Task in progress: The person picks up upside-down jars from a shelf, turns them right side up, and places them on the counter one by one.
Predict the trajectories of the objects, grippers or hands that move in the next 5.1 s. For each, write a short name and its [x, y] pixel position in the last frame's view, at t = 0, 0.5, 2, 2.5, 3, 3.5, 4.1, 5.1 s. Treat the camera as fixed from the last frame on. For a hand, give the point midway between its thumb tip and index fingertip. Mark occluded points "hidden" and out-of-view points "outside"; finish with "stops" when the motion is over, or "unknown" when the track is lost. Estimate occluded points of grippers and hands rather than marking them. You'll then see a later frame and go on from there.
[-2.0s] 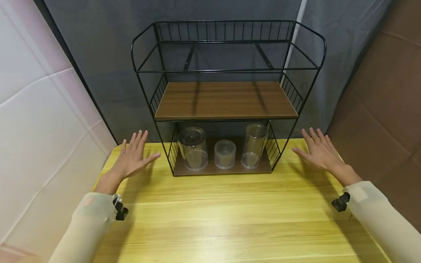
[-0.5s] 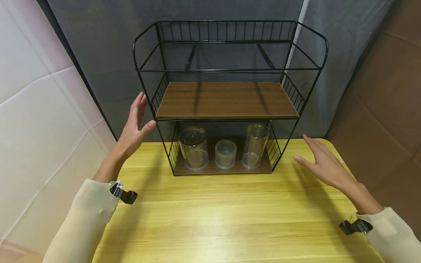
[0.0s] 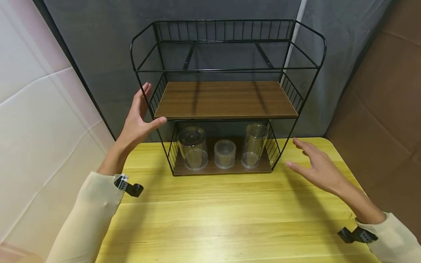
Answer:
tall narrow clear jar: [253, 145] [253, 145] [253, 146] [253, 146] [253, 150] [251, 156] [246, 157] [240, 151]
left hand: [150, 101] [157, 101] [161, 101] unknown
right hand: [280, 150] [262, 147] [246, 131] [246, 132] [245, 138] [246, 142] [247, 142] [257, 135]

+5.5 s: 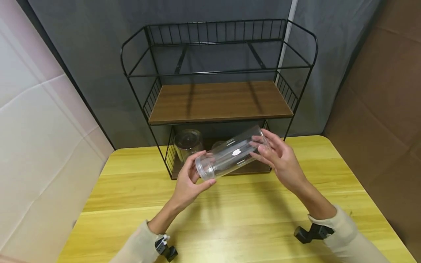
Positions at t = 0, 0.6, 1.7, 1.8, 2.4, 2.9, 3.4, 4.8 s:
tall narrow clear jar: [232, 153] [214, 159] [171, 174] [170, 176] [162, 179] [158, 180] stops
left hand: [202, 165] [180, 159] [159, 161] [158, 162] [149, 167] [145, 168] [143, 166] [183, 147]
right hand: [250, 138] [272, 135] [275, 103] [273, 102] [269, 100] stops

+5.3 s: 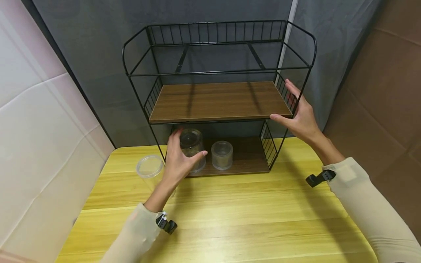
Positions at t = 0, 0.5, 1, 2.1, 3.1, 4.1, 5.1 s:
large wide clear jar: [191, 150] [192, 150] [192, 150] [196, 159] [210, 166] [231, 158] [243, 154]
left hand: [185, 140] [182, 137] [182, 138] [186, 148] [193, 155] [200, 147] [200, 146]
right hand: [268, 101] [268, 101] [268, 101] [269, 100] [280, 120] [249, 165] [256, 156]

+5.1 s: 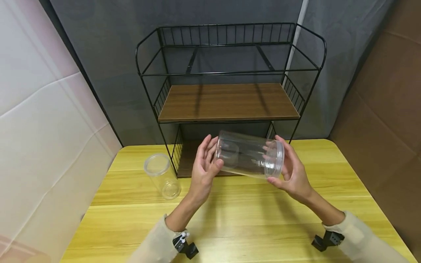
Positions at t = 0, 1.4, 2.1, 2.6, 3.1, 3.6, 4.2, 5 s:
large wide clear jar: [249, 155] [275, 158] [285, 173] [291, 176] stops
left hand: [206, 145] [147, 112] [158, 108] [159, 105] stops
right hand: [262, 157] [277, 155] [276, 164] [281, 168] [284, 168] [278, 164] [251, 159] [229, 152]

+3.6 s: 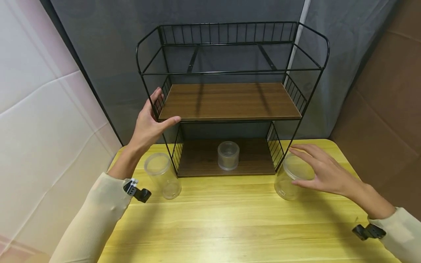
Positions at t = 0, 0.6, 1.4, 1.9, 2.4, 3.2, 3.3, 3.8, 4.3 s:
short small clear jar: [228, 156] [228, 156] [228, 156] [228, 156] [228, 155] [227, 157] [228, 158] [232, 161] [229, 165]
left hand: [161, 103] [161, 104] [162, 105] [161, 105] [161, 104] [160, 104] [157, 104] [154, 126] [204, 167]
right hand: [279, 164] [252, 160] [229, 152] [222, 149] [219, 148] [217, 150] [218, 151] [223, 155] [224, 159]

